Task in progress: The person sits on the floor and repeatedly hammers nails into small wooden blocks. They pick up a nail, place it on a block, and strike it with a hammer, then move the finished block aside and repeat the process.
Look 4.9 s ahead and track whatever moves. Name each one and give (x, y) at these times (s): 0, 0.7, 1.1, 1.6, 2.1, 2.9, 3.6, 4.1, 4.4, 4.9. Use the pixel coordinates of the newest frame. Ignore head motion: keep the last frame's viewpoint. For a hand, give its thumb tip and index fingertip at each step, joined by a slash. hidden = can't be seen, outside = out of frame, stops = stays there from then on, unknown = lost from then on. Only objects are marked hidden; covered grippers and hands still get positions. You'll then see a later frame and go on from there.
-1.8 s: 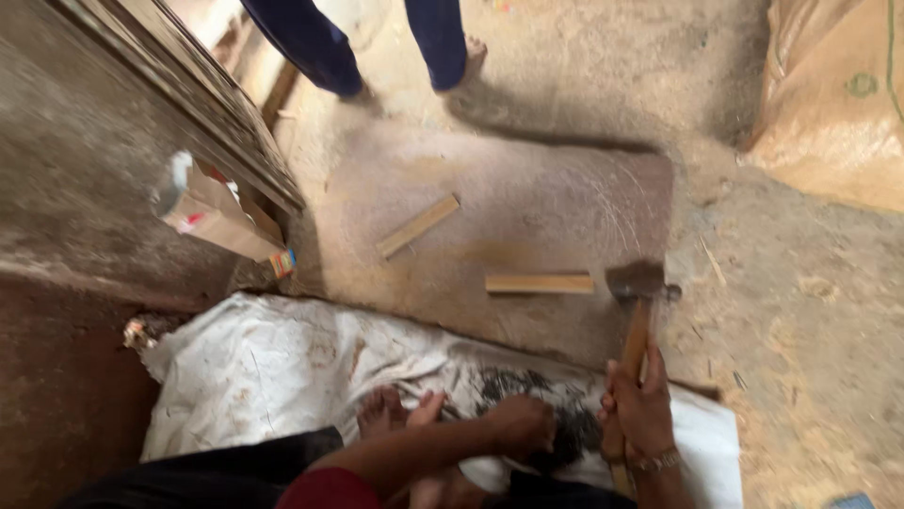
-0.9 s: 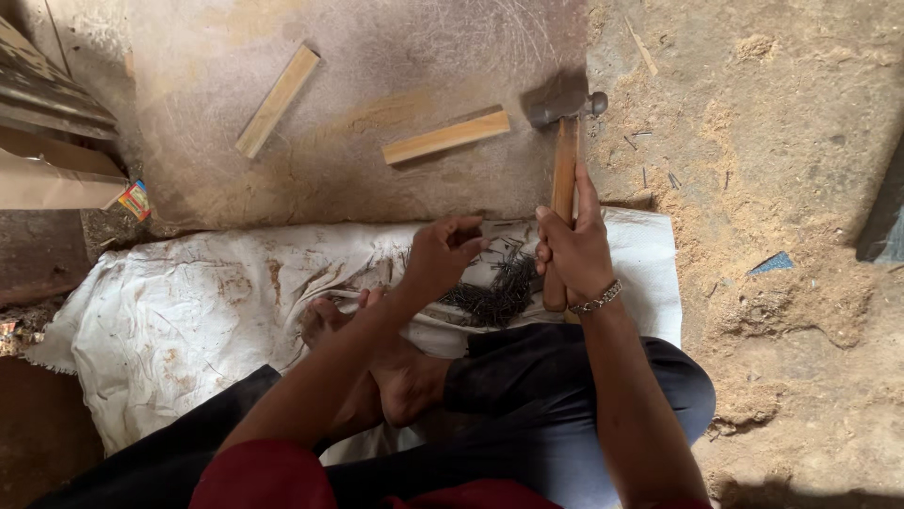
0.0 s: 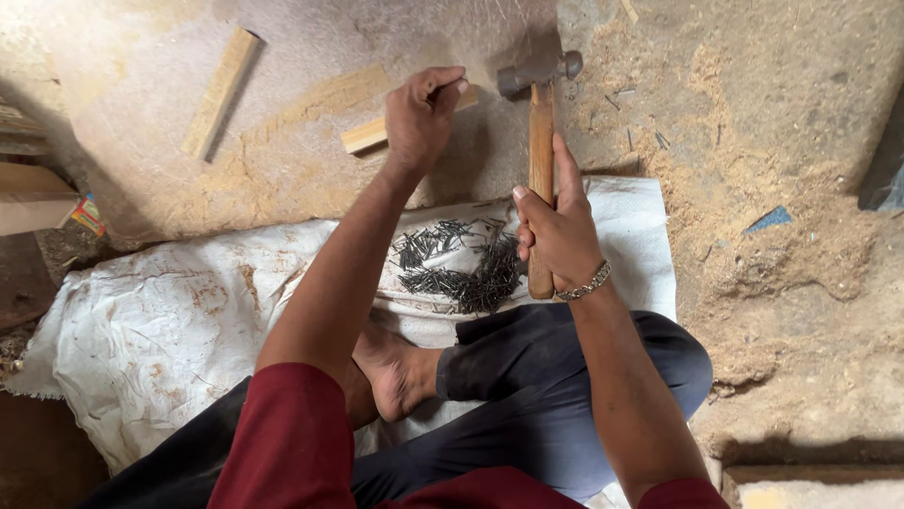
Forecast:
ball-peen hammer with wooden handle: (541, 153) (537, 149) (506, 125) (499, 124) (497, 126) (534, 145) (537, 137) stops
yellowish wooden block: (403, 120) (403, 120) (391, 123) (388, 123) (390, 123) (352, 116) (412, 114) stops
left hand: (462, 82)/(460, 74) (470, 79)/(469, 78) (475, 88)/(440, 32) (478, 88)/(432, 25) (447, 94)/(415, 26) (324, 78)/(296, 82) (440, 110)/(434, 89) (476, 297)/(472, 282) (481, 281)/(478, 279) (457, 179)/(459, 164)
right hand: (518, 193)/(556, 137) (516, 196)/(554, 134) (502, 201)/(523, 138) (504, 196)/(517, 134) (505, 192)/(520, 135) (515, 193)/(550, 128) (520, 188)/(554, 121) stops

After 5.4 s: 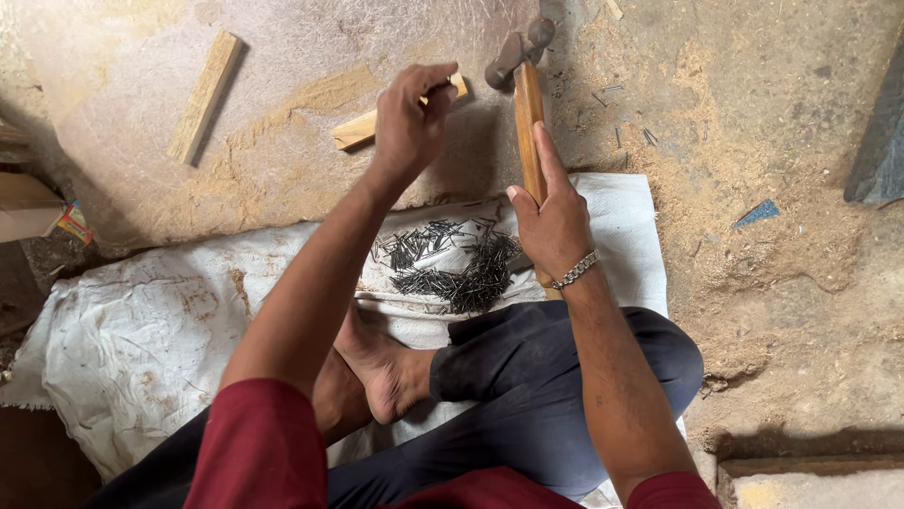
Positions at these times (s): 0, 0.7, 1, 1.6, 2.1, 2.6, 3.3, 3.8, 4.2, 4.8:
ball-peen hammer with wooden handle: (530, 130) (532, 133) (515, 123) (493, 103) (528, 93) (526, 148) (517, 163) (522, 154) (525, 145) (529, 149)
yellowish wooden block: (400, 113) (378, 114) (373, 114) (374, 116) (386, 108) (394, 111) hidden hidden hidden hidden
pale wooden block: (205, 96) (205, 96) (205, 96) (205, 96) (205, 96) (205, 96) (205, 96) (205, 96) (238, 57) (396, 132)
left hand: (446, 85)/(451, 76) (457, 81)/(461, 62) (463, 80)/(450, 58) (466, 79)/(419, 13) (436, 82)/(396, 9) (434, 98)/(416, 36) outside (313, 78)/(275, 37) (232, 76)/(230, 76) (379, 121)/(374, 126)
right hand: (512, 190)/(545, 122) (515, 186)/(545, 121) (499, 174)/(525, 110) (486, 179)/(504, 119) (501, 174)/(533, 121) (502, 194)/(546, 133) (496, 188)/(528, 137) (499, 192)/(518, 165) (505, 179)/(541, 128) (508, 183)/(542, 131)

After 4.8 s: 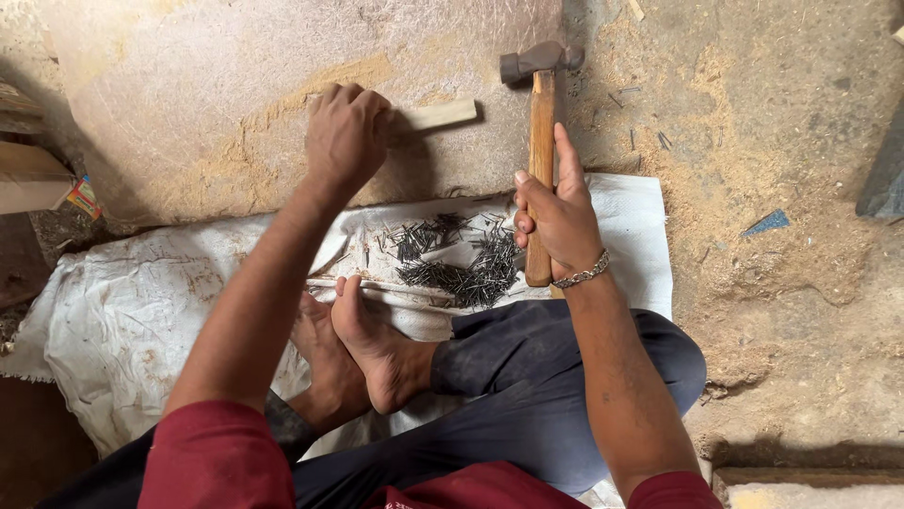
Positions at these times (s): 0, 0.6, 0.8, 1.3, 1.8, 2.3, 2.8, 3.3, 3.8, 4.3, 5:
ball-peen hammer with wooden handle: (542, 144) (542, 144) (542, 143) (542, 145) (541, 147) (542, 150) (541, 145) (541, 143) (530, 128) (512, 109) (519, 136)
pale wooden block: (410, 120) (404, 108) (404, 108) (404, 108) (404, 108) (404, 108) (404, 108) (404, 108) (404, 108) (381, 107) (380, 107)
left hand: (392, 109)/(386, 114) (443, 167)/(440, 153) (483, 293)/(480, 273) (483, 276)/(479, 273) (475, 272)/(476, 269) (469, 251)/(475, 244) (455, 110)/(457, 112) (458, 66)/(458, 63) (473, 71)/(464, 65) (473, 69)/(452, 48) (457, 84)/(449, 45)
right hand: (520, 177)/(556, 127) (520, 178)/(558, 128) (520, 177)/(559, 127) (521, 178)/(559, 128) (520, 180)/(559, 128) (520, 181)/(560, 128) (518, 180)/(558, 128) (518, 178)/(558, 127) (512, 179)/(549, 117) (506, 179)/(530, 119) (505, 196)/(532, 133)

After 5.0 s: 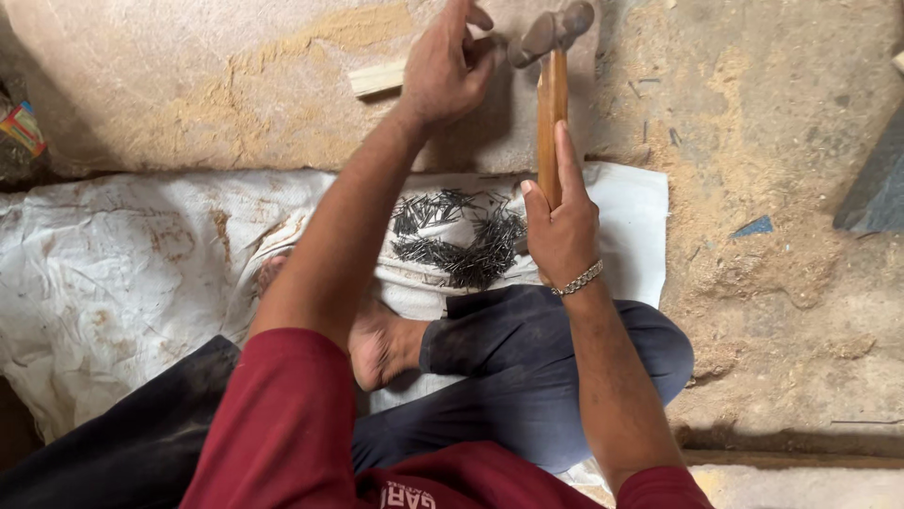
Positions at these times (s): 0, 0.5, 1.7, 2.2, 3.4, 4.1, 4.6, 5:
ball-peen hammer with wooden handle: (551, 120) (569, 130) (567, 126) (568, 131) (569, 127) (566, 96) (598, 87) (549, 117)
pale wooden block: (412, 71) (445, 17) (438, 86) (438, 86) (438, 86) (421, 83) stops
left hand: (483, 55)/(482, 11) outside (486, 213)/(481, 207) (489, 269)/(485, 263) (482, 43)/(496, 37) (493, 57)/(483, 16) (482, 55)/(471, 7) (468, 63)/outside
right hand: (526, 180)/(566, 119) (542, 180)/(588, 114) (541, 177)/(588, 112) (544, 175)/(589, 109) (542, 176)/(586, 113) (539, 171)/(584, 113) (553, 172)/(609, 123) (526, 182)/(563, 120)

